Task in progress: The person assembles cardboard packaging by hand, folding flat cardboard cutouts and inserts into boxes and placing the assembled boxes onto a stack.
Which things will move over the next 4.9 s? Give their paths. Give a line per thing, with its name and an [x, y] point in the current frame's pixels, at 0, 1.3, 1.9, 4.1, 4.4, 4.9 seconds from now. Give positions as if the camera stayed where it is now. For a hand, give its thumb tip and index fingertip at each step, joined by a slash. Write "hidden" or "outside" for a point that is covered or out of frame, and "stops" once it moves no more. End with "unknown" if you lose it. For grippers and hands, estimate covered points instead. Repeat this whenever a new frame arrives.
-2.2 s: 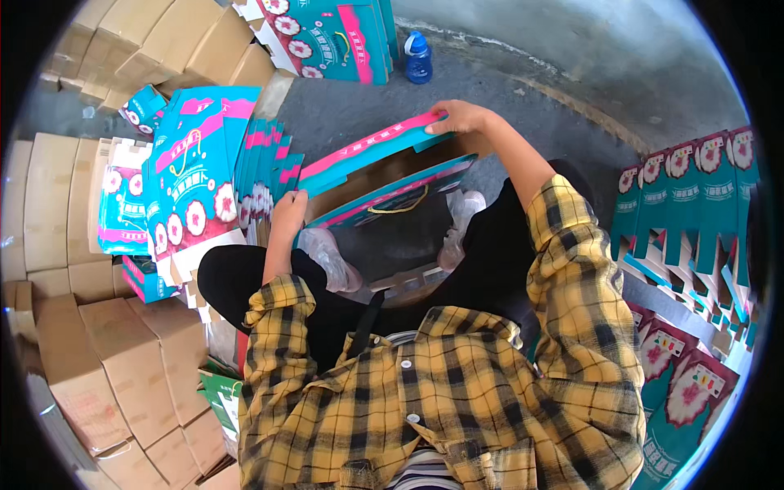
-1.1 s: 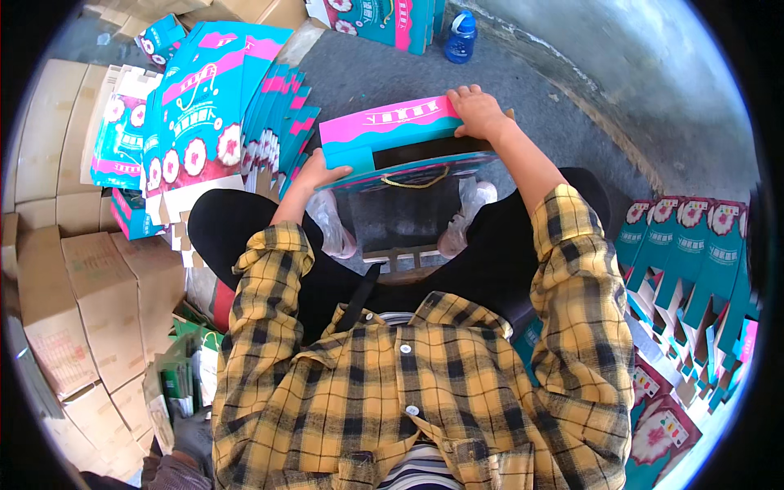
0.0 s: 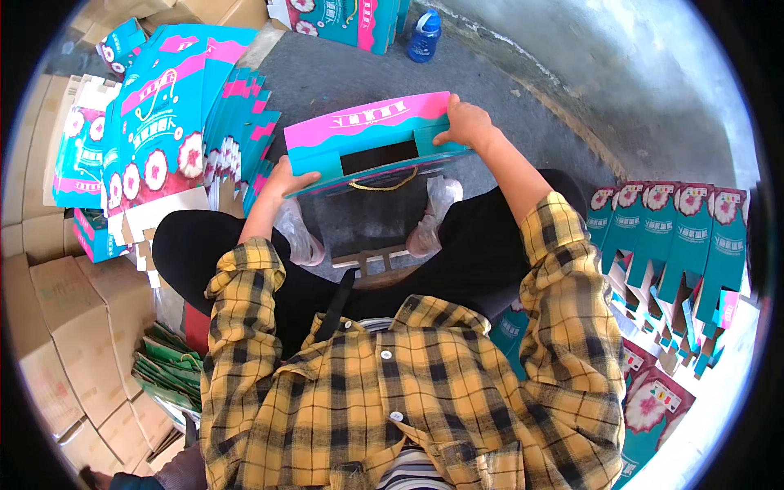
teal and pink cardboard gift box: [374, 145] [382, 141] [425, 122] [592, 186] [574, 171] [574, 171]
left hand: [318, 174]/[302, 155] [330, 166]/[320, 156] [345, 144]/[332, 139] [364, 189]/[363, 165] [225, 192]/[206, 167] [273, 146]/[261, 136]
right hand: [438, 141]/[456, 103] [439, 135]/[455, 126] [467, 126]/[488, 123] [553, 195]/[566, 184] [530, 149]/[534, 135] [273, 167]/[275, 158]

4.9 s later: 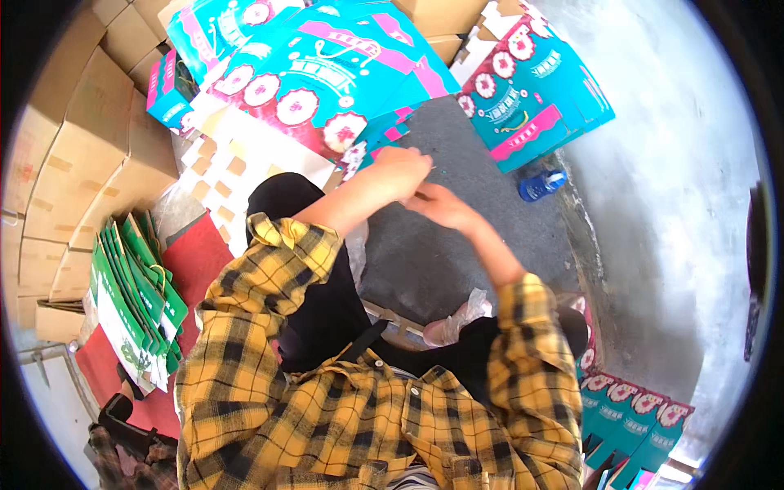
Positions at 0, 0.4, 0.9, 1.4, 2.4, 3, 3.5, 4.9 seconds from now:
teal and pink cardboard gift box: [312, 83] [311, 87] [390, 85] [513, 148] [478, 224] [465, 215] [489, 223] [498, 239]
left hand: [416, 183]/[412, 165] [445, 168]/[438, 152] [464, 142]/[465, 97] [464, 193]/[481, 159] [511, 217]/[503, 214] [496, 215]/[499, 204] [483, 216]/[520, 185] [468, 289]/[487, 259]
right hand: [402, 197]/[400, 189] [334, 146]/[337, 157] [483, 111]/[472, 105] [621, 210]/[610, 203] [519, 229]/[548, 200] [516, 232]/[533, 209] [550, 222]/[543, 216] [576, 191]/[577, 182]

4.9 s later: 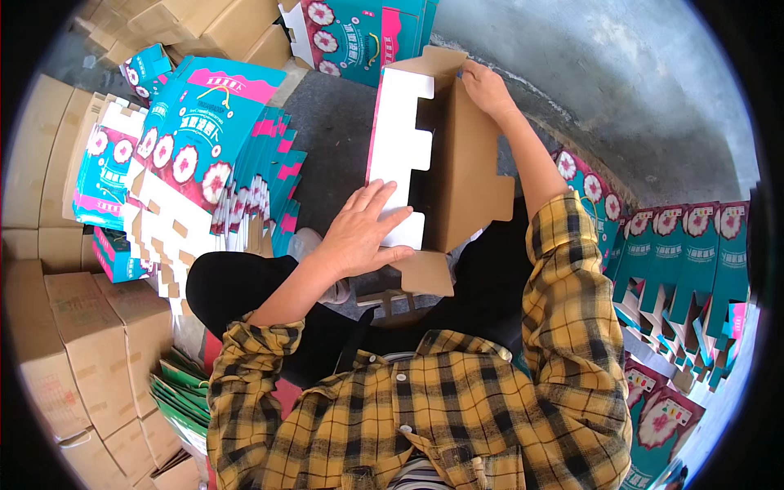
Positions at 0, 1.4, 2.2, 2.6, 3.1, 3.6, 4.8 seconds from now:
teal and pink cardboard gift box: [435, 165] [398, 156] [380, 154] [380, 159] [382, 159] [381, 168] [382, 158]
left hand: [406, 247]/[406, 206] [388, 229]/[395, 205] [373, 210]/[351, 179] [379, 214]/[361, 183] [382, 212]/[366, 185] [273, 196]/[298, 200] [291, 203]/[303, 195]
right hand: [460, 71]/[459, 61] [453, 110]/[465, 105] [427, 157]/[401, 120] [430, 163]/[407, 129] [435, 164]/[415, 136] [457, 79]/[448, 100] [463, 125]/[456, 134]

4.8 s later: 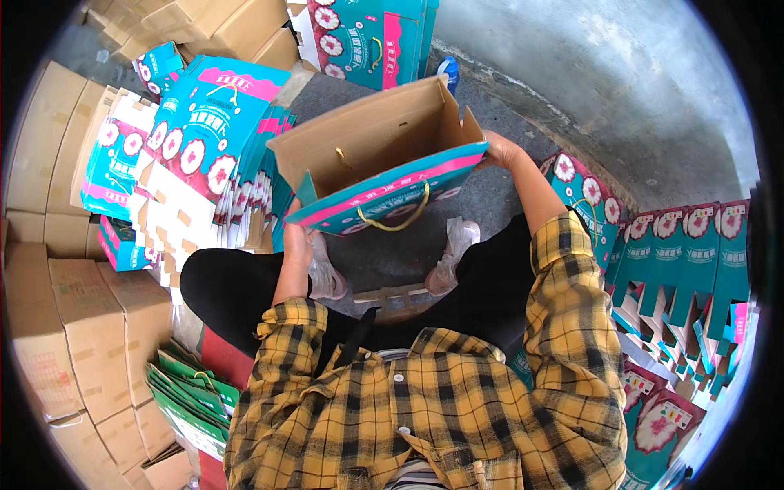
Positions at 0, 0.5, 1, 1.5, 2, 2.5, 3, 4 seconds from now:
teal and pink cardboard gift box: [380, 157] [383, 182] [392, 180] [391, 185] stops
left hand: [291, 199]/[303, 192] [326, 197]/[323, 196] [338, 199]/[328, 197] [310, 201]/[309, 193] [327, 195]/[317, 183] [354, 220]/[316, 176] [356, 218]/[319, 175] [355, 213]/[318, 174]
right hand: [460, 125]/[454, 134] [425, 146]/[435, 147] [447, 106]/[445, 132] [447, 162]/[442, 128] [434, 174]/[427, 136] [435, 173]/[428, 136] [438, 171]/[430, 133] [447, 181]/[460, 163]

